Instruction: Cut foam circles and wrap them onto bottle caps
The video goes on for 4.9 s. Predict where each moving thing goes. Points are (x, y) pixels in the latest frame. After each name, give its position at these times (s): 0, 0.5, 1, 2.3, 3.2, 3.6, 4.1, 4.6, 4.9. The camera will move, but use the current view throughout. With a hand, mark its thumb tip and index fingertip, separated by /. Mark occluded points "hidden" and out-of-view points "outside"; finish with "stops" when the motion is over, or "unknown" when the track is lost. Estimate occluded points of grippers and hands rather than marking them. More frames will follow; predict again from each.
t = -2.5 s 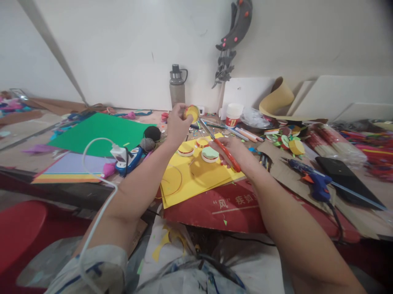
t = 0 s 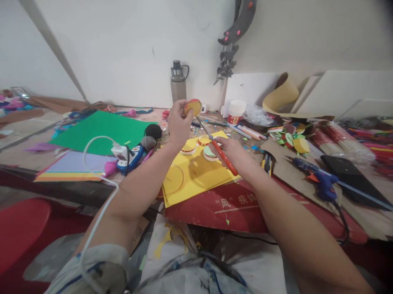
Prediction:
scissors with red and yellow handles: (216, 144) hidden hidden (221, 132) (221, 130) (219, 131) (221, 129) stops
left hand: (192, 110)/(190, 104) (193, 111)/(191, 104) (195, 111)/(191, 104) (192, 110)/(184, 109) (193, 111)/(185, 110) (193, 111)/(187, 108) (199, 111)/(191, 108) stops

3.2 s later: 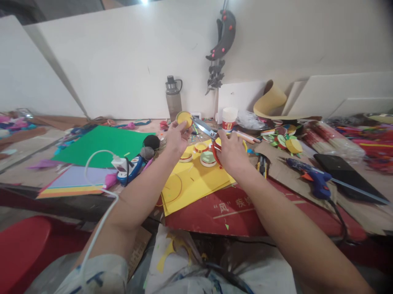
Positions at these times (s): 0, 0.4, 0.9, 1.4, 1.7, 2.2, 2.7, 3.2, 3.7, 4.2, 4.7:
left hand: (188, 121)/(180, 121) (188, 121)/(181, 119) (193, 121)/(185, 119) (192, 123)/(186, 121) (193, 123)/(186, 121) (193, 124)/(186, 123) (194, 123)/(187, 121) (194, 122)/(188, 119) (194, 124)/(190, 117) (192, 125)/(191, 118) (190, 121)/(186, 113)

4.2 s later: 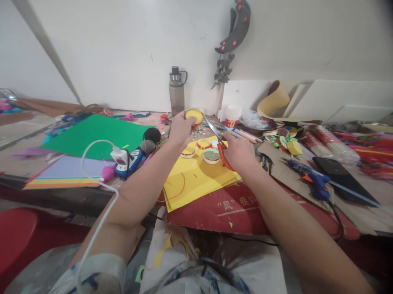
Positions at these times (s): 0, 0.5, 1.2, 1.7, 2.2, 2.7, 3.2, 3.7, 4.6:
scissors with red and yellow handles: (220, 137) (222, 134) (223, 130) (223, 132) (223, 133) (224, 133) (224, 134) (224, 134) (211, 165)
red bottle cap with yellow foam circle: (194, 117) (191, 114) (192, 115) (189, 115) (191, 116) (194, 115) (195, 117) (194, 117) (181, 108)
left hand: (198, 119)/(197, 112) (197, 115)/(193, 106) (197, 116)/(193, 109) (193, 116)/(189, 110) (196, 117)/(192, 111) (200, 118)/(195, 111) (199, 119)/(196, 113) (199, 118)/(196, 113) (185, 109)/(182, 98)
right hand: (224, 144)/(223, 138) (227, 141)/(224, 133) (227, 141)/(225, 131) (225, 141)/(225, 134) (225, 142)/(223, 135) (227, 141)/(224, 135) (226, 141)/(224, 136) (230, 141)/(226, 136) (214, 171)/(212, 162)

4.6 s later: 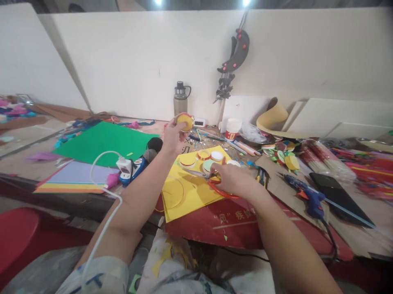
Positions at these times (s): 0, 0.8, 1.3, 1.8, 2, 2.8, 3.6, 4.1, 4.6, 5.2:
scissors with red and yellow handles: (210, 176) (210, 183) (210, 183) (210, 183) (209, 183) (219, 145) (222, 153) stops
red bottle cap with yellow foam circle: (184, 123) (217, 146) (217, 150) (195, 132) (190, 130) (193, 131) (196, 132) stops
left hand: (188, 124)/(186, 113) (222, 149)/(220, 142) (223, 152)/(221, 148) (200, 134)/(196, 128) (194, 132)/(189, 127) (196, 134)/(190, 129) (200, 134)/(193, 132) stops
right hand: (213, 182)/(212, 173) (230, 148)/(224, 148) (231, 147)/(226, 150) (213, 168)/(211, 168) (217, 187)/(212, 181) (222, 158)/(219, 142) (227, 160)/(223, 154) (227, 158)/(226, 152) (229, 158)/(226, 153) (229, 159)/(225, 156)

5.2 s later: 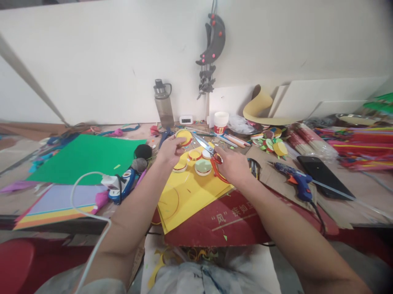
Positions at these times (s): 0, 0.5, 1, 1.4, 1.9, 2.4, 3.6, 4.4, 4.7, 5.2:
scissors with red and yellow handles: (212, 153) (213, 151) (213, 150) (214, 151) (214, 153) (203, 173) (199, 186) (199, 186) (197, 185) (199, 165)
red bottle cap with yellow foam circle: (184, 137) (184, 137) (183, 137) (183, 137) (183, 138) (165, 129) (207, 151) (185, 135) (172, 131) (159, 128)
left hand: (188, 139)/(181, 137) (188, 139)/(181, 136) (188, 139)/(180, 136) (190, 140)/(181, 136) (187, 140)/(180, 137) (171, 131)/(166, 126) (214, 155)/(211, 147) (190, 138)/(185, 133) (178, 133)/(172, 129) (163, 129)/(157, 125)
right hand: (220, 158)/(215, 154) (222, 158)/(214, 150) (221, 158)/(215, 148) (221, 158)/(214, 149) (220, 159)/(215, 152) (209, 177)/(204, 171) (220, 149)/(217, 153) (203, 175)/(203, 174) (208, 194)/(197, 183) (206, 178)/(195, 165)

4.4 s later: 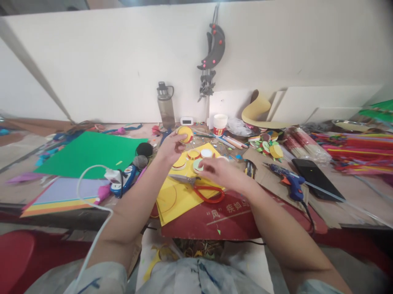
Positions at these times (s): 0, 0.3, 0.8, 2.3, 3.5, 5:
scissors with red and yellow handles: (196, 183) (195, 183) (197, 163) (210, 153) (211, 150) (205, 155)
red bottle cap with yellow foam circle: (184, 135) (173, 130) (160, 127) (181, 134) (183, 136) (181, 132)
left hand: (190, 137)/(185, 132) (178, 132)/(172, 128) (164, 128)/(159, 125) (186, 136)/(182, 130) (188, 139)/(184, 133) (186, 132)/(183, 128)
right hand: (201, 172)/(201, 172) (204, 191)/(195, 180) (203, 176)/(193, 163) (215, 161)/(208, 152) (216, 157)/(212, 151) (199, 161)/(206, 168)

